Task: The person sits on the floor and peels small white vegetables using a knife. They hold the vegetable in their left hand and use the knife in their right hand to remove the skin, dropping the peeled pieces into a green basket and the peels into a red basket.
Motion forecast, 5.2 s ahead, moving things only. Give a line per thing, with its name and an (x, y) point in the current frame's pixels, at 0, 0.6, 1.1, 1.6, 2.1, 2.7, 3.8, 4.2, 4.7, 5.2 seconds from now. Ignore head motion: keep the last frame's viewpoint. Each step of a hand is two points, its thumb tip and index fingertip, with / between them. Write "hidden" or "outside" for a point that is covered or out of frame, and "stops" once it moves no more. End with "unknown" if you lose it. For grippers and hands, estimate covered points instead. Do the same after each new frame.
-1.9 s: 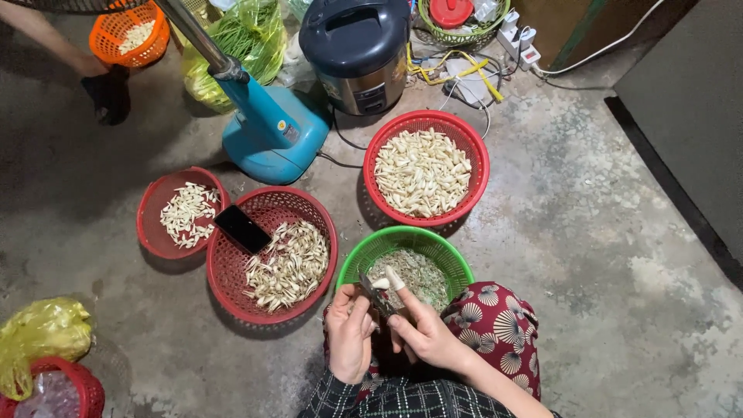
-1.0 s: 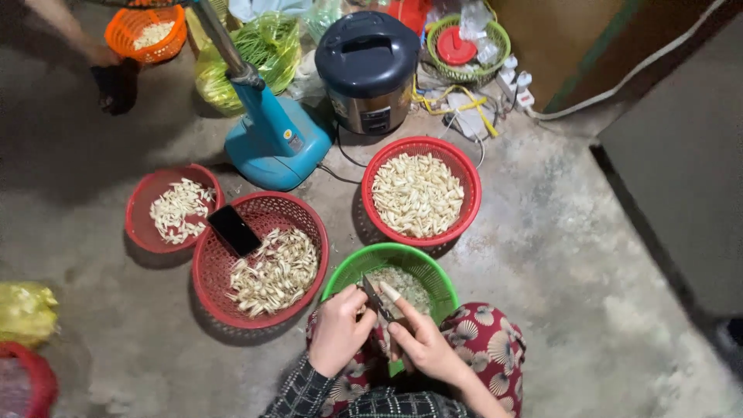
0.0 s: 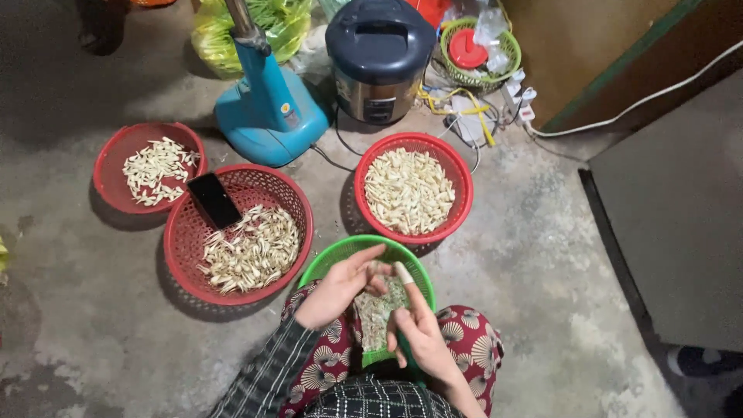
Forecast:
small knife with green handle: (402, 331) (373, 311) (372, 313) (373, 312) (370, 325) (369, 321) (391, 322) (369, 318) stops
left hand: (373, 270)/(385, 243) (351, 306)/(358, 295) (354, 309)/(356, 303) (358, 312)/(358, 308) (348, 304)/(352, 298) (343, 320)/(351, 302) (355, 322)/(360, 309) (349, 320)/(352, 305) (354, 317)/(348, 296) (355, 315)/(351, 303)
right hand: (396, 309)/(401, 265) (380, 326)/(375, 286) (380, 328)/(372, 290) (383, 326)/(377, 295) (379, 336)/(375, 281) (378, 336)/(366, 295) (386, 317)/(377, 294) (377, 329)/(365, 296) stops

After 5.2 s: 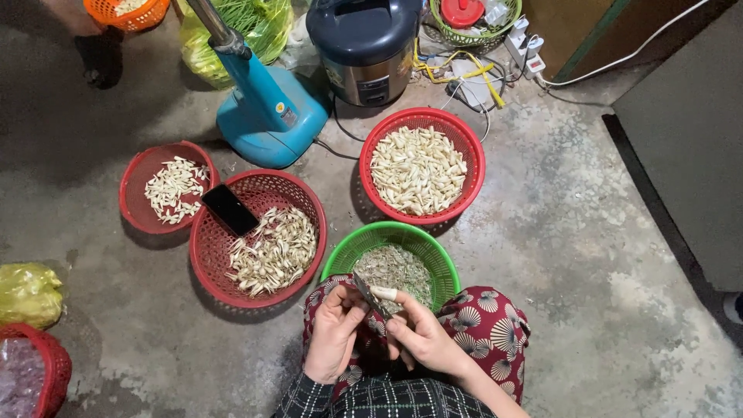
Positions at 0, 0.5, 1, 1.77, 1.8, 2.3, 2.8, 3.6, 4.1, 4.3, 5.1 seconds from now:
small knife with green handle: (378, 308) (392, 320) (401, 321) (378, 310) (378, 307) (381, 309) (413, 316) (384, 311) (389, 308) (410, 313) (384, 313)
small white vegetable bulb: (366, 297) (368, 297) (370, 294) (384, 283) (384, 283) (380, 287) (377, 285) (381, 292) (370, 294) (374, 293) (379, 292)
right hand: (390, 322)/(378, 290) (391, 320)/(379, 277) (398, 309)/(388, 273) (386, 319)/(397, 262) (386, 319)/(396, 263) (391, 316)/(390, 268) (410, 298)/(402, 260) (392, 314)/(384, 272) (391, 314)/(379, 279) (407, 298)/(395, 265) (391, 316)/(384, 273)

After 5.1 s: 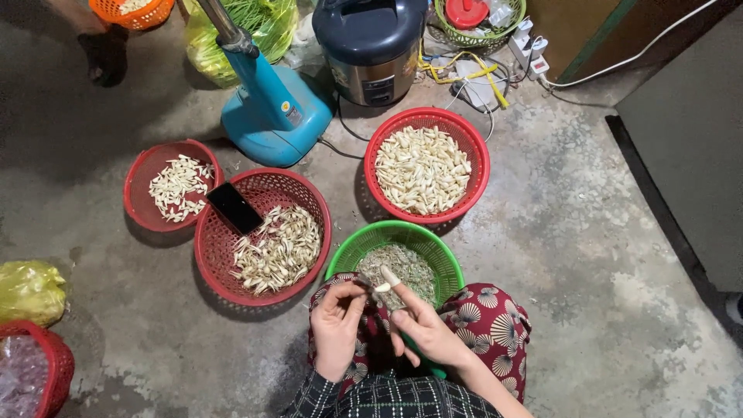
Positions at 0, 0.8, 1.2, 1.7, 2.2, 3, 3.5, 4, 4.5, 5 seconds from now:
small knife with green handle: (385, 309) (409, 312) (379, 307) (382, 309) (387, 301) (376, 306) (388, 309) (388, 302) (377, 306) (386, 303)
left hand: (366, 302)/(364, 293) (361, 297)/(359, 288) (365, 302)/(361, 289) (361, 306)/(356, 288) (364, 299)/(362, 292) (355, 292)/(353, 280) (364, 298)/(359, 290) (366, 298)/(361, 288) (363, 301)/(353, 281) (359, 296)/(356, 288)
right hand: (393, 312)/(385, 269) (406, 295)/(394, 262) (388, 315)/(388, 263) (388, 318)/(387, 265) (393, 308)/(382, 275) (384, 317)/(384, 267) (394, 308)/(386, 265) stops

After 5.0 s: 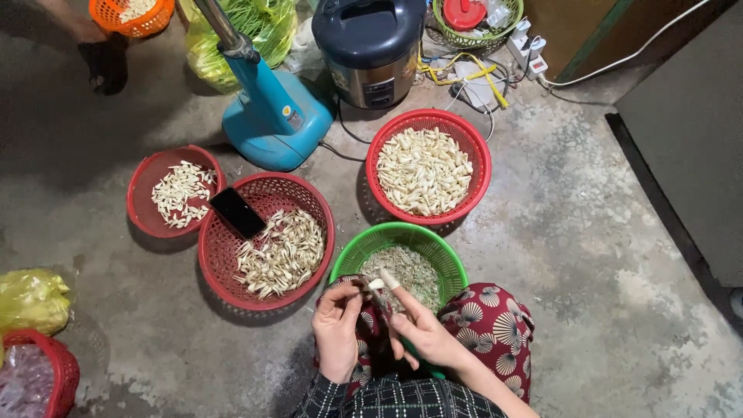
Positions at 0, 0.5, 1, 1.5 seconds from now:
small knife with green handle: (385, 308) (391, 309) (406, 316) (389, 309)
left hand: (359, 301)/(356, 293) (359, 298)/(356, 291) (363, 298)/(360, 289) (368, 291)/(370, 275)
right hand: (392, 317)/(383, 272) (398, 308)/(384, 274) (402, 300)/(388, 270) (396, 313)/(380, 279)

